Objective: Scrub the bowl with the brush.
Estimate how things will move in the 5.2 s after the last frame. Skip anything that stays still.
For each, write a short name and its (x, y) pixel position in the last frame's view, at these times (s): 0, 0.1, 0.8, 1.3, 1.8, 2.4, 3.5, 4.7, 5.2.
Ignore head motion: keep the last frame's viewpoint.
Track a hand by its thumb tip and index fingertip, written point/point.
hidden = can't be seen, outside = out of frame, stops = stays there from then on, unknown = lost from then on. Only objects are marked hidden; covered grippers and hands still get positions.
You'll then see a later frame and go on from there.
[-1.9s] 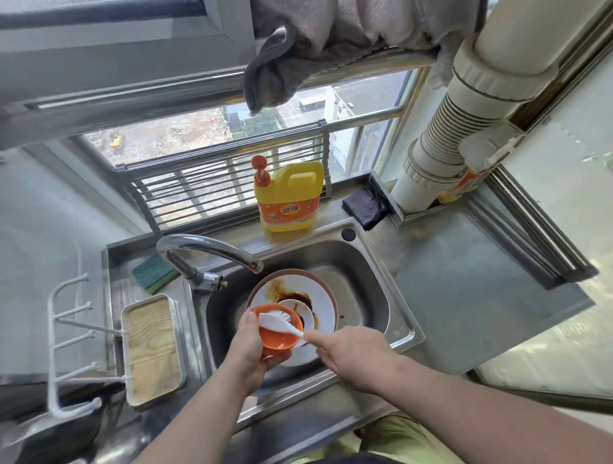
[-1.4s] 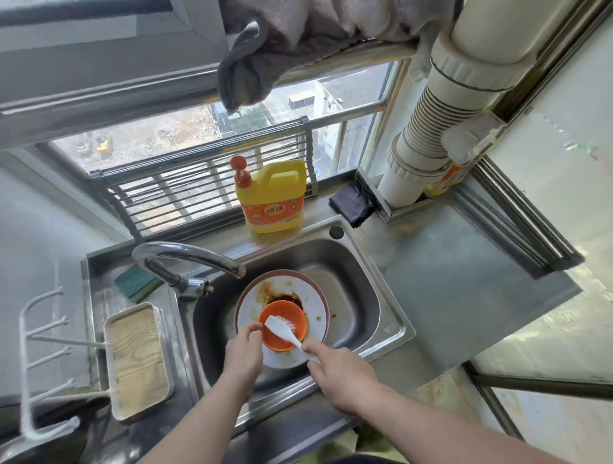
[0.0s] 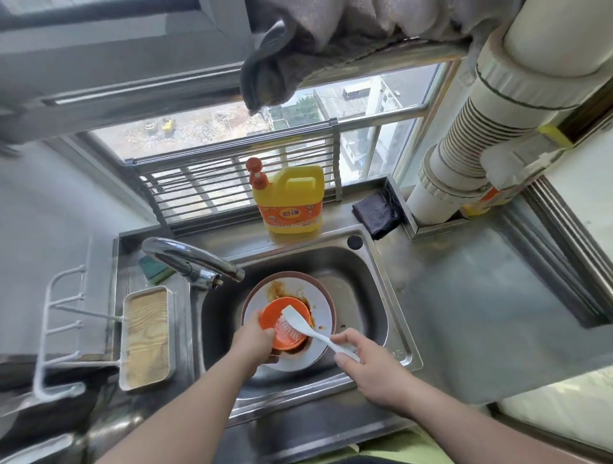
white dish brush: (323, 338) (323, 334) (302, 355) (298, 348) (330, 350) (396, 318) (335, 333) (320, 309) (322, 320)
small orange bowl: (285, 323) (285, 325) (272, 343) (262, 317) (264, 326) (338, 275) (342, 292) stops
small white bowl: (294, 328) (294, 328) (294, 328) (294, 328) (294, 328) (294, 328) (289, 332) (288, 331) (272, 342)
left hand: (275, 327)/(266, 309) (278, 330)/(267, 310) (265, 309)/(263, 308) (263, 287)/(267, 293) (276, 326)/(267, 307) (339, 281)/(329, 251) (269, 335)/(269, 327) (276, 337)/(278, 312) (266, 351)/(263, 327)
right hand: (337, 354)/(329, 343) (337, 350)/(329, 339) (318, 372)/(312, 357) (320, 370)/(311, 357) (350, 373)/(345, 355) (410, 354)/(409, 347) (347, 357)/(346, 357) (308, 346)/(313, 333) (326, 336)/(328, 345)

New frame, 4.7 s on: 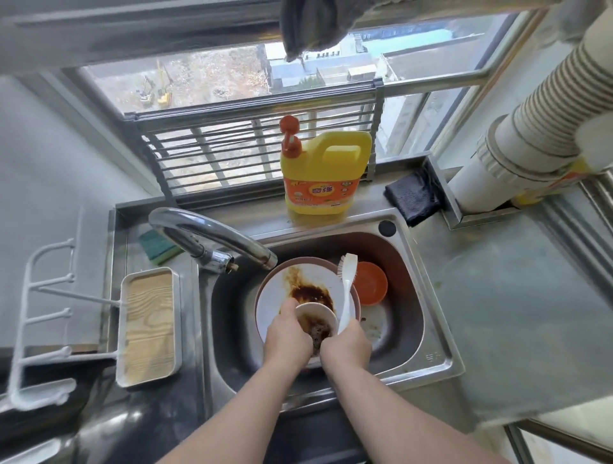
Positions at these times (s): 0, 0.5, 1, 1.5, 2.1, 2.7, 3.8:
white dish brush: (346, 302) (358, 317) (360, 340) (368, 342) (317, 354) (317, 350) (337, 350)
small white bowl: (314, 327) (298, 340) (288, 342) (299, 337) (298, 336) (296, 337) (304, 344)
left hand: (298, 332)/(300, 304) (289, 348)/(282, 320) (286, 338)/(270, 318) (305, 344)/(285, 315) (262, 327)/(274, 322) (261, 318)/(275, 318) (294, 309)/(299, 301)
right hand: (332, 342)/(337, 329) (364, 336)/(365, 347) (375, 359)/(367, 341) (388, 359)/(379, 343) (326, 362)/(316, 356) (326, 357)/(318, 350) (376, 374)/(346, 363)

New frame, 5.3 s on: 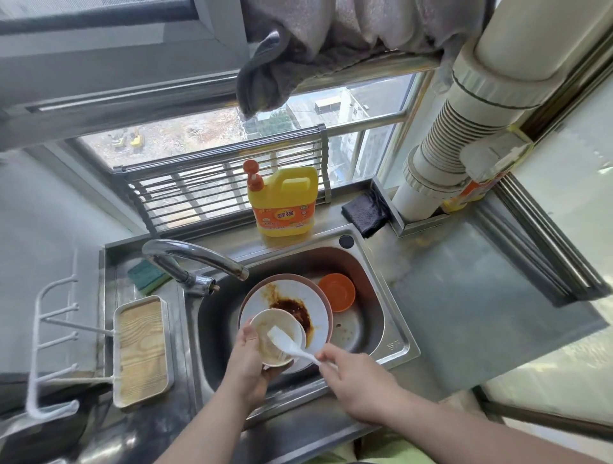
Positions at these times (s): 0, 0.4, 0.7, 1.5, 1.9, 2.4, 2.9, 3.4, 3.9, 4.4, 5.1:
white dish brush: (308, 356) (291, 365) (296, 359) (298, 369) (297, 357) (325, 335) (392, 316) (393, 322) (345, 330) (347, 333) (341, 327)
small white bowl: (275, 337) (278, 340) (279, 339) (278, 353) (277, 327) (294, 338) (322, 291) (343, 285) (335, 287) stops
small white bowl: (303, 335) (303, 335) (303, 335) (303, 335) (303, 335) (303, 335) (303, 335) (303, 335) (293, 332) (274, 328) (271, 288)
left hand: (247, 324)/(260, 321) (251, 330)/(264, 332) (253, 322)/(267, 334) (276, 315)/(278, 342) (260, 300)/(270, 302) (285, 311)/(292, 309) (339, 297)/(313, 272) (337, 279)/(325, 278) (273, 349)/(267, 324) (262, 348)/(266, 330) (273, 308)/(264, 280)
right hand: (322, 362)/(317, 361) (301, 365)/(298, 368) (307, 354)/(300, 358) (317, 375)/(312, 368) (309, 357)/(305, 356) (339, 338)/(336, 335) (405, 331)/(399, 324) (407, 337)/(402, 331) (357, 340)/(352, 338) (362, 342)/(357, 343) (355, 334)/(348, 335)

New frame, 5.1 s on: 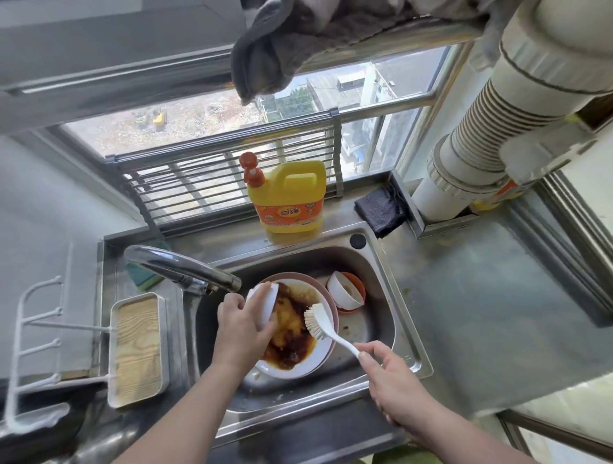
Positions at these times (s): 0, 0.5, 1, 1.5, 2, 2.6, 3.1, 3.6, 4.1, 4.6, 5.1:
white dish brush: (344, 342) (288, 340) (285, 330) (294, 341) (287, 321) (275, 333) (302, 325) (294, 342) (299, 352) (287, 362) (297, 322)
small white bowl: (263, 304) (248, 323) (262, 320) (262, 324) (260, 321) (244, 338) (241, 354) (254, 368) (243, 376) (240, 353) (254, 367)
left hand: (273, 314)/(264, 283) (237, 306)/(245, 298) (249, 303)/(261, 295) (247, 301)/(260, 294) (239, 291)/(256, 291) (236, 296)/(245, 292) (239, 303)/(252, 299) (247, 303)/(264, 303) (256, 306)/(270, 303) (252, 304)/(255, 291) (257, 309)/(265, 304)
right hand: (360, 352)/(351, 353) (300, 346)/(300, 343) (292, 339)/(287, 341) (305, 341)/(307, 346) (296, 322)/(302, 325) (291, 331)/(300, 348) (318, 322)/(325, 333) (303, 341)/(316, 355) (322, 347)/(325, 357) (298, 366)/(306, 389) (327, 322)/(316, 321)

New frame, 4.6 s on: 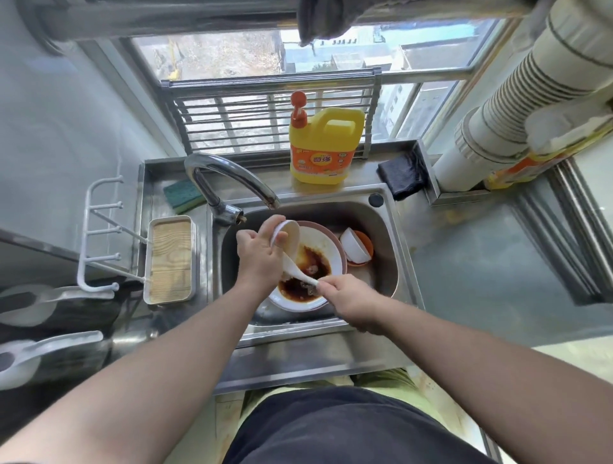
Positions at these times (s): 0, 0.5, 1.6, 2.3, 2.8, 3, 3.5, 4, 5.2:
white dish brush: (307, 279) (319, 251) (303, 259) (298, 272) (299, 271) (310, 260) (317, 275) (337, 280) (357, 266)
small white bowl: (285, 244) (289, 265) (294, 244) (289, 244) (281, 242) (286, 280) (287, 262) (314, 247) (359, 242)
left hand: (281, 230)/(284, 221) (284, 238)/(289, 237) (258, 231)/(287, 234) (267, 228)/(280, 225) (267, 219)/(279, 218) (276, 238)/(284, 262) (282, 231)/(287, 237) (310, 233)/(310, 227) (265, 258)/(262, 241)
right hand: (317, 283)/(321, 303) (346, 253)/(335, 253) (309, 269)/(314, 285) (313, 283)/(312, 303) (307, 276)/(316, 294) (322, 254)/(326, 259) (334, 272)/(337, 279) (344, 282)/(356, 304) (355, 279)/(365, 290)

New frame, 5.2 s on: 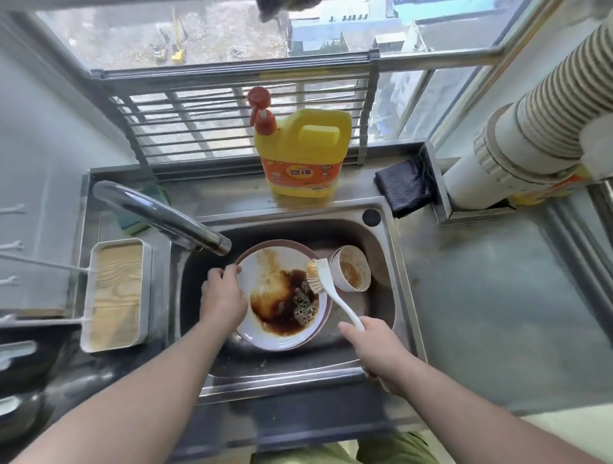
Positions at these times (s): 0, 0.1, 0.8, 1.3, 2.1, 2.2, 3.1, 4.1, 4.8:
white dish brush: (344, 306) (345, 312) (319, 278) (330, 284) (333, 299) (327, 306) (259, 331) (299, 278) (247, 299)
sauce-stained white plate: (280, 297) (277, 299) (276, 300) (280, 313) (260, 345) (245, 343) (239, 302) (257, 321) (240, 311)
left hand: (236, 287)/(235, 265) (236, 287)/(232, 267) (235, 322)/(233, 310) (240, 336)/(252, 327) (233, 354)/(247, 338) (225, 332)/(231, 310) (201, 291)/(217, 289) (210, 287)/(232, 285) (206, 282)/(229, 279)
right hand: (341, 323)/(353, 338) (341, 328)/(351, 342) (325, 306)/(322, 303) (339, 316)/(327, 314) (337, 304)/(349, 326) (339, 306)/(343, 312) (278, 341)/(268, 334) (316, 288)/(308, 283) (258, 304)/(252, 305)

